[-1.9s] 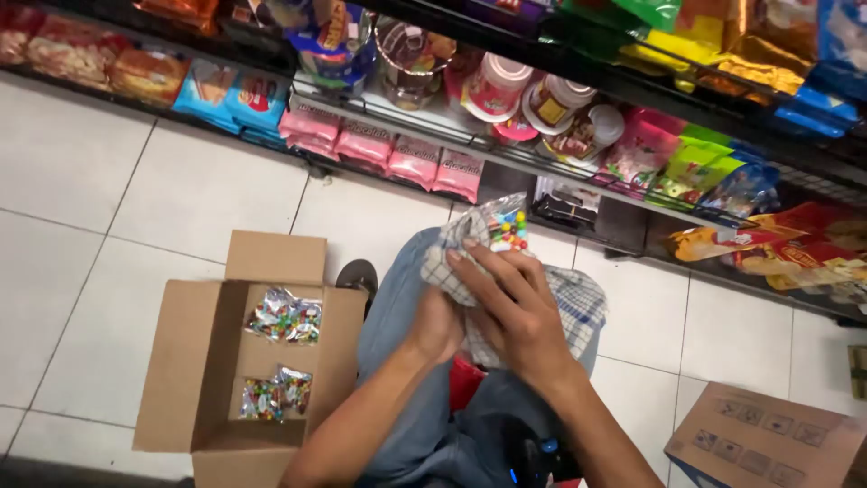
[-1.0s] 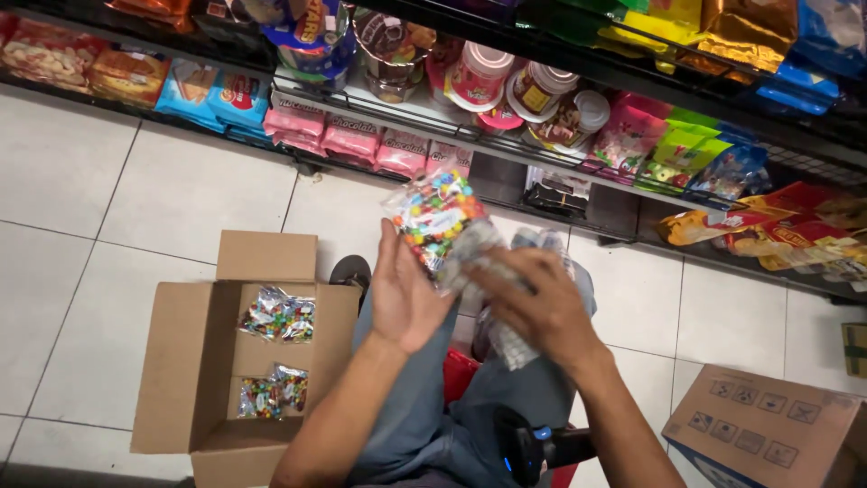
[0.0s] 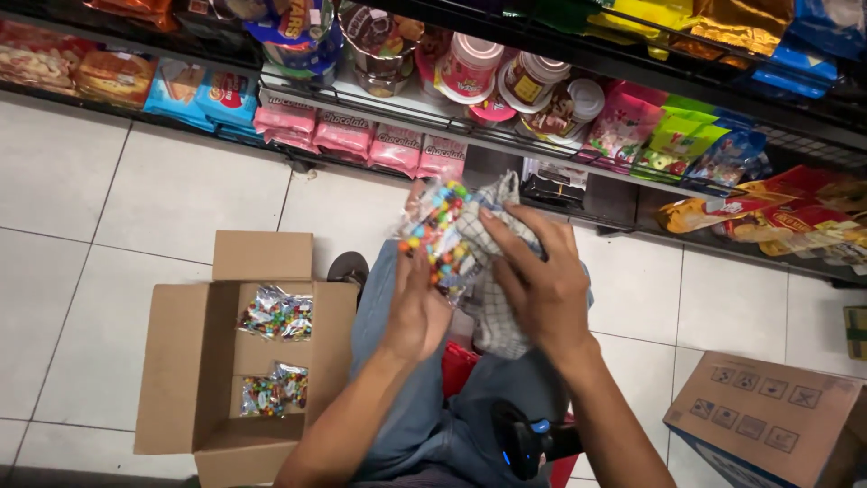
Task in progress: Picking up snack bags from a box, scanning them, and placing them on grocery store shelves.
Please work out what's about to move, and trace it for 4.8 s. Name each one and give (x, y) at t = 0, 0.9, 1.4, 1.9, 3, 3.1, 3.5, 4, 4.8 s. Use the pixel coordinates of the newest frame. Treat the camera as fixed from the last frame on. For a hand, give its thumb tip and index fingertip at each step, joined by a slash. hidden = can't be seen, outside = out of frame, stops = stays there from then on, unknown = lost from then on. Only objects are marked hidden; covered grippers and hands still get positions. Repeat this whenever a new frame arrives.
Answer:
clear bag of colorful candies: (439, 241) (437, 251) (447, 270) (461, 250) (446, 283) (446, 274) (426, 249) (456, 270) (466, 269)
checkered cloth: (499, 268) (498, 315) (479, 300) (464, 294) (469, 294) (484, 297) (475, 299) (540, 293) (567, 298)
left hand: (419, 252)/(428, 209) (386, 219)/(431, 185) (425, 234)/(457, 196) (427, 236)/(464, 194) (428, 246)/(467, 204) (412, 245)/(456, 202) (369, 227)/(410, 174) (394, 240)/(447, 196) (420, 259)/(446, 197)
right hand: (497, 258)/(487, 215) (499, 329)/(493, 268) (478, 313)/(453, 256) (466, 311)/(444, 263) (467, 303)/(451, 258) (477, 290)/(461, 248) (479, 314)/(458, 273) (565, 268)/(560, 223) (531, 324)/(544, 265)

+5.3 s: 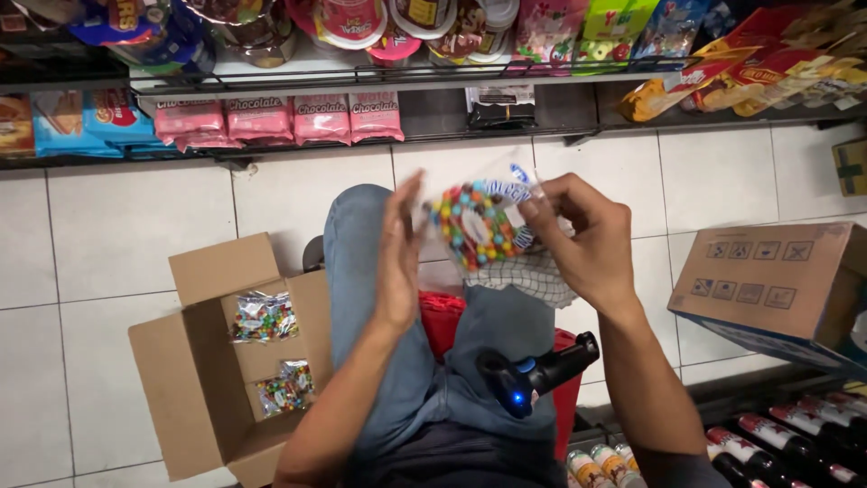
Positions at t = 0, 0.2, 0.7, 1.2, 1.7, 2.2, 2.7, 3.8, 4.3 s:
clear bag of colorful candies: (484, 217) (475, 223) (392, 203) (396, 214) (392, 213) (355, 190) (320, 128) hidden hidden
black handheld barcode scanner: (531, 374) (531, 374) (520, 388) (512, 302) (514, 303) (504, 334) hidden hidden hidden
left hand: (401, 225)/(410, 178) (490, 250)/(452, 178) (316, 194)/(417, 161) (324, 199)/(425, 169) (323, 202)/(421, 168) (317, 191)/(377, 155) (303, 128)/(280, 77) unknown
right hand: (521, 214)/(528, 207) (513, 222)/(508, 213) (537, 421)/(512, 369) (498, 328)/(508, 304) (499, 326)/(510, 306) (524, 363)/(522, 314) (540, 250)/(545, 229) unknown

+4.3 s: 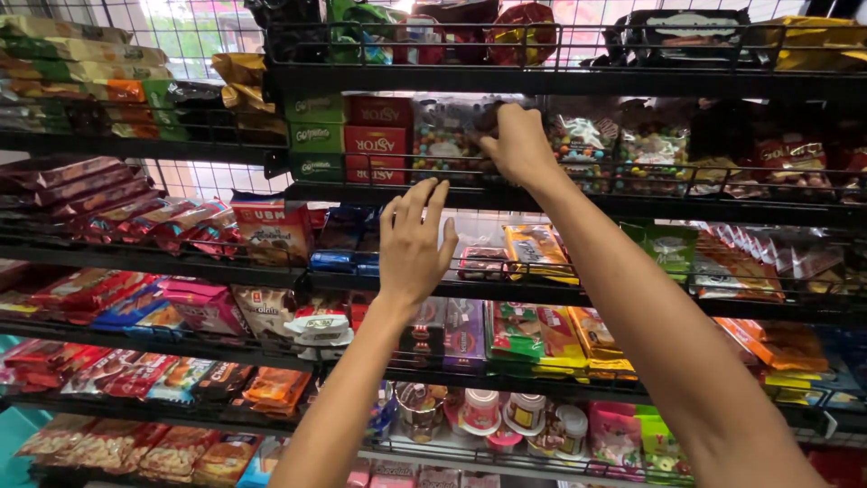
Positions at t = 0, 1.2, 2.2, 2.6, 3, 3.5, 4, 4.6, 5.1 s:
clear bag of colorful candies: outside outside outside outside outside outside outside (448, 473) (481, 484)
left hand: (451, 221)/(444, 180) outside outside outside outside outside outside outside outside
right hand: (475, 137)/(484, 129) outside outside outside outside outside outside outside/(567, 469) outside

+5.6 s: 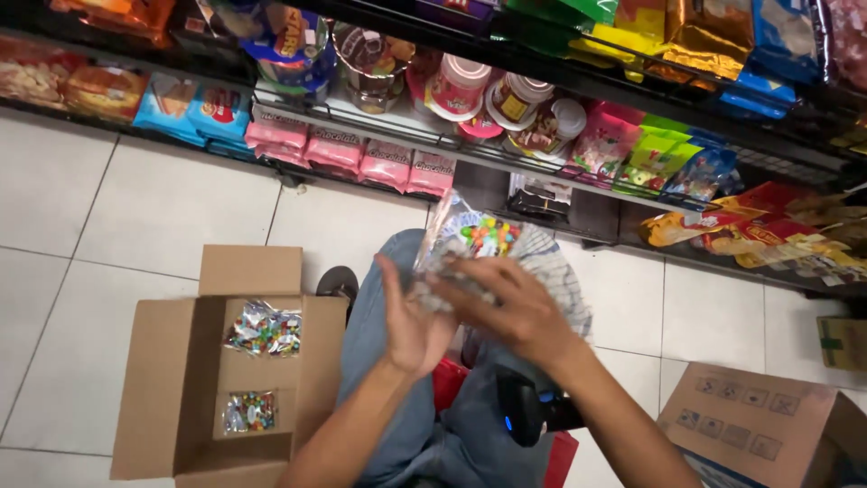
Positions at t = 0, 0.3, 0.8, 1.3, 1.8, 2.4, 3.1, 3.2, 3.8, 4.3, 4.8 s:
clear bag of colorful candies: (469, 241) (457, 237) (476, 253) (458, 258) (474, 266) (484, 309) (471, 294) (464, 287) (451, 259) (459, 267) (468, 273)
checkered cloth: (528, 278) (535, 281) (536, 280) (552, 289) (524, 289) (534, 278) (539, 283) (534, 284) (539, 295) (547, 300) (532, 286)
left hand: (375, 261)/(462, 244) (362, 253)/(447, 232) (391, 263)/(472, 246) (402, 258)/(431, 211) (440, 252)/(457, 223) (458, 274)/(494, 256) (439, 256)/(471, 218) (424, 247)/(458, 207) (404, 236)/(439, 200) (403, 242)/(456, 211) (454, 258)/(459, 210)
right hand: (467, 300)/(445, 267) (479, 312)/(460, 282) (480, 310)/(457, 278) (538, 256)/(537, 228) (499, 319)/(506, 275) (494, 298)/(480, 268) (481, 288)/(484, 251) (486, 294)/(483, 257) (484, 342)/(464, 310) (491, 334)/(472, 303) (517, 304)/(509, 272)

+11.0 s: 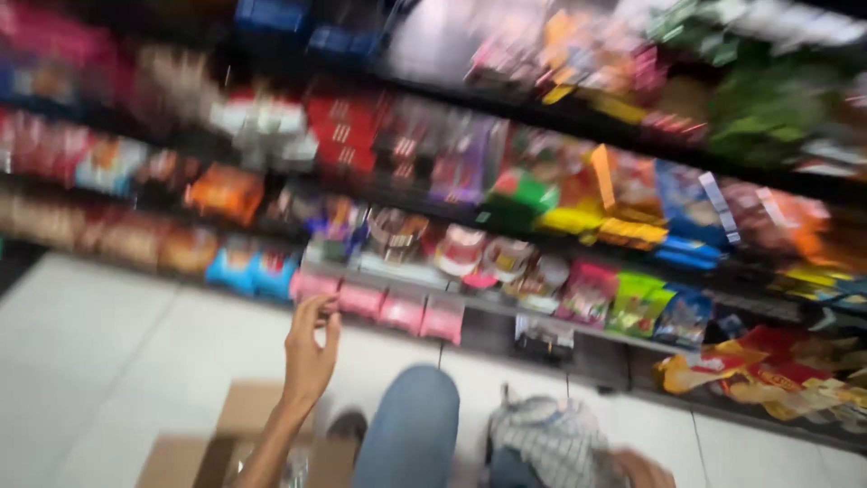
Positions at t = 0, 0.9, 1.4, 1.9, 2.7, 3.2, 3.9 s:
clear bag of colorful candies: hidden (303, 450) (294, 446) (343, 383) (486, 416) (473, 392) (456, 361)
checkered cloth: (549, 436) (541, 397) hidden hidden (522, 382) (494, 382) (469, 418)
left hand: (338, 322)/(335, 300) (303, 485)/(280, 486) (304, 455)/(296, 453) (344, 397)/(360, 377) (456, 384)/(497, 361) (458, 382)/(494, 363) (413, 365)/(470, 346)
right hand: outside/(610, 448) (531, 441)/(539, 385) unknown

